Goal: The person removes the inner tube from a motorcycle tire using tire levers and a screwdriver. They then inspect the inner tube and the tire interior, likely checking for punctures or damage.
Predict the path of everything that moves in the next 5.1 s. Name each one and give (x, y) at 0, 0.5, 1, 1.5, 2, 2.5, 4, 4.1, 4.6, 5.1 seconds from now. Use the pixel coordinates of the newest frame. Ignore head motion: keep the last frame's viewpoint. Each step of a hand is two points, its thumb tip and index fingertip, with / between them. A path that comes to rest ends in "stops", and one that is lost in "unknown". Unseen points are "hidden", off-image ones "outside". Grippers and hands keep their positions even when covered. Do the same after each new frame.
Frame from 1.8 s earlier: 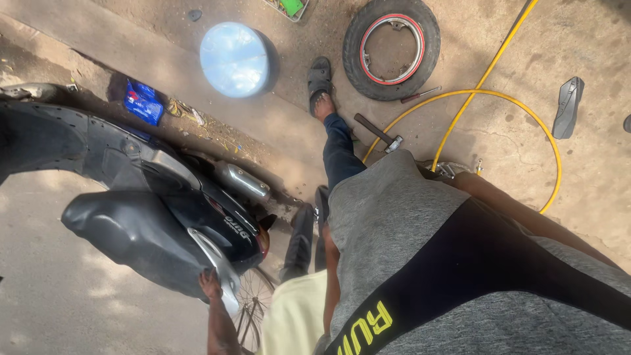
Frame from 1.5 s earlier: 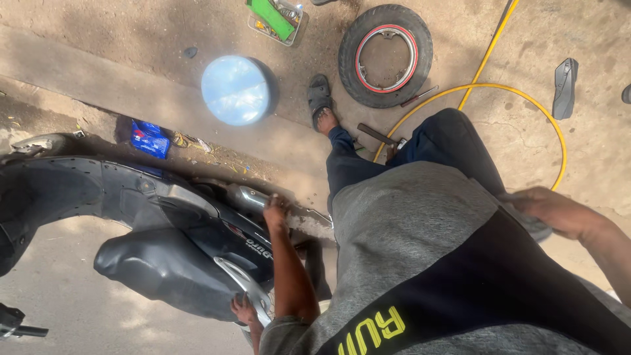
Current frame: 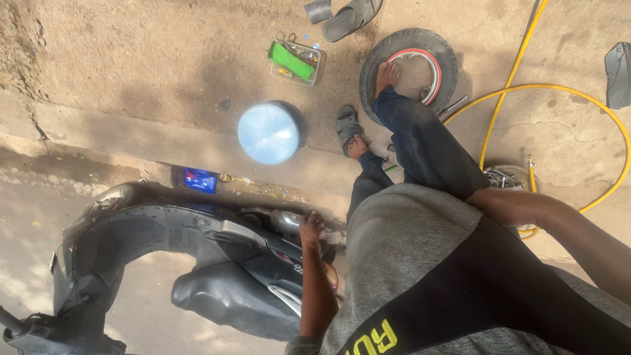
left hand: (314, 204)/(313, 202) (300, 190)/(298, 189) (287, 194)/(288, 193) (264, 141)/(267, 139) (234, 139)/(236, 141) (255, 54)/(259, 48) (368, 53)/(347, 43) (368, 55)/(350, 45) (369, 57)/(352, 44) (389, 67)/(386, 45)
right hand: (470, 215)/(464, 217) (452, 185)/(444, 192) (432, 174)/(426, 181) (407, 175)/(401, 182) (380, 219)/(371, 214) (353, 210)/(352, 205) (427, 115)/(428, 121) (427, 114)/(429, 122) (423, 118)/(425, 127) (434, 102)/(443, 112)

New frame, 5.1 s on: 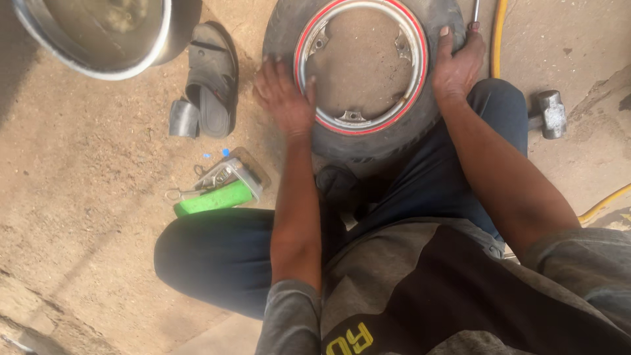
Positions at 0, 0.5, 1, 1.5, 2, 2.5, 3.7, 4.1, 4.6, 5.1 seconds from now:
scooter tire with red-edged rim: (363, 67) (364, 66) (365, 57) (366, 78) (408, 56) (380, 6) outside outside outside outside
left hand: (317, 73)/(282, 57) (346, 104)/(336, 110) (351, 103)/(338, 107) (349, 68)/(327, 64) (372, 117)/(316, 30) outside outside outside outside outside
right hand: (440, 30)/(473, 23) (354, 130)/(368, 118) (355, 120)/(366, 109) (343, 91)/(341, 77) outside outside outside outside (485, 35)/(508, 16) outside

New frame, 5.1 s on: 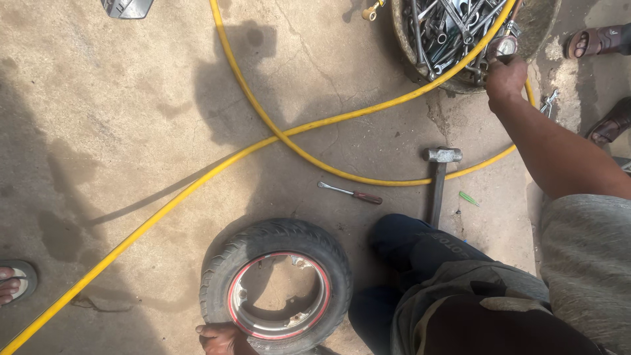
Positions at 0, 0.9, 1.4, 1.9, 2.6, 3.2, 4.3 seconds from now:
scooter tire with red-edged rim: (277, 288) (276, 289) (283, 272) (281, 269) (274, 280) (275, 282) (279, 274)
long steel tire lever: hidden hidden hidden hidden (405, 219) (362, 226) (345, 226)
left hand: (188, 316)/(202, 324) (196, 324)/(206, 325) (203, 318)/(214, 315) (205, 315)/(216, 310) (273, 205)/(265, 216) (279, 209)/(270, 218) (268, 193)/(259, 199)
right hand: (492, 58)/(496, 58) (466, 54)/(459, 40) unknown

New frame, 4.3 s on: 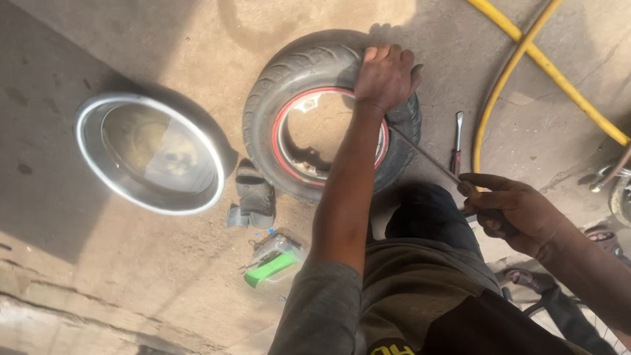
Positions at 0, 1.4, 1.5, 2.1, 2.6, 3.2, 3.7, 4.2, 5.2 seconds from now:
scooter tire with red-edged rim: (330, 126) (342, 116) (341, 118) (328, 115) (367, 96) (377, 109) (378, 111) (381, 112) (374, 104)
long steel tire lever: (444, 171) (384, 192) (382, 190) (380, 184) (459, 115) (503, 110) (413, 153) (384, 137) (373, 127)
left hand: (421, 64)/(406, 56) (342, 159)/(326, 148) (340, 159)/(323, 147) (272, 148)/(247, 164) (319, 135)/(302, 145) (312, 53)/(300, 54) (319, 59)/(311, 63) (304, 55)/(296, 58) (294, 135)/(281, 145)
right hand: (473, 200)/(460, 184) (363, 219)/(362, 233) (352, 220)/(352, 232) (357, 209)/(354, 222) (464, 134)/(457, 149) (526, 140)/(528, 157) (383, 197)/(389, 197) (340, 170)/(351, 171) (336, 168)/(345, 165)

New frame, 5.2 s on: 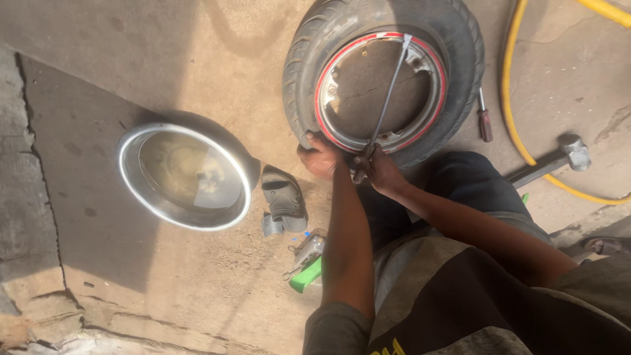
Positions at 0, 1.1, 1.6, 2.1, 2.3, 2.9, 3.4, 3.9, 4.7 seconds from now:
scooter tire with red-edged rim: (383, 84) (374, 84) (388, 53) (391, 62) (386, 74) (373, 90) (369, 111) (378, 111) (385, 113)
long steel tire lever: (385, 106) (371, 102) (404, 71) (413, 64) (397, 100) (368, 106) (352, 127) (359, 132) (385, 148)
red-handled screwdriver: (483, 112) (484, 109) (244, 173) (274, 120) (364, 4) outside (486, 71) (466, 138) (460, 122)
left hand: (307, 132)/(298, 146) (373, 147)/(359, 136) (387, 121)/(378, 114) (389, 133)/(379, 123) (387, 142)/(377, 130) (365, 156)/(354, 144) (349, 169)/(337, 161) (368, 169)/(340, 139) (397, 154)/(388, 132)
right hand: (355, 156)/(365, 152) (468, 115)/(476, 116) (277, 157)/(268, 147) (303, 115)/(293, 103) (385, 24)/(384, 1) outside/(412, 8) (465, 96)/(462, 95) (464, 145)/(459, 150) (459, 132)/(451, 129)

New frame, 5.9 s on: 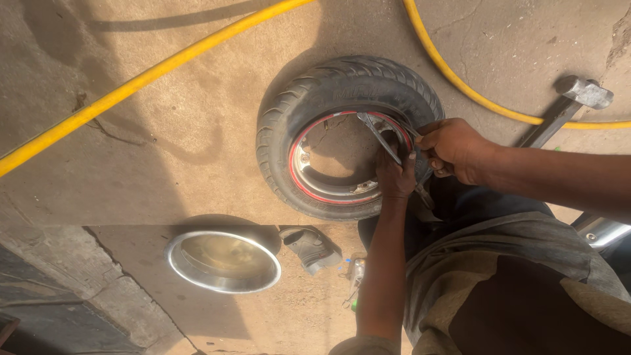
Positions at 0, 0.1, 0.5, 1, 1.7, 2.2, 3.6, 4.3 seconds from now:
long steel tire lever: (396, 160) (397, 157) (399, 152) (395, 144) (351, 170) (397, 149) (396, 144) (348, 166)
red-handled screwdriver: (416, 135) (413, 138) (410, 142) (406, 131) (427, 122) (447, 136) stops
left hand: (415, 152)/(397, 137) (415, 151)/(397, 136) (418, 147)/(403, 135) (414, 142)/(405, 131) (364, 179)/(363, 174) (356, 133)/(318, 114) (344, 107)/(309, 73) (333, 92)/(299, 57)
right hand: (419, 141)/(411, 141) (416, 136)/(412, 136) (407, 140)/(404, 146) (399, 136)/(395, 136) (430, 105)/(435, 88) (428, 187)/(420, 165) (412, 168)/(412, 166) (330, 200)/(336, 182)

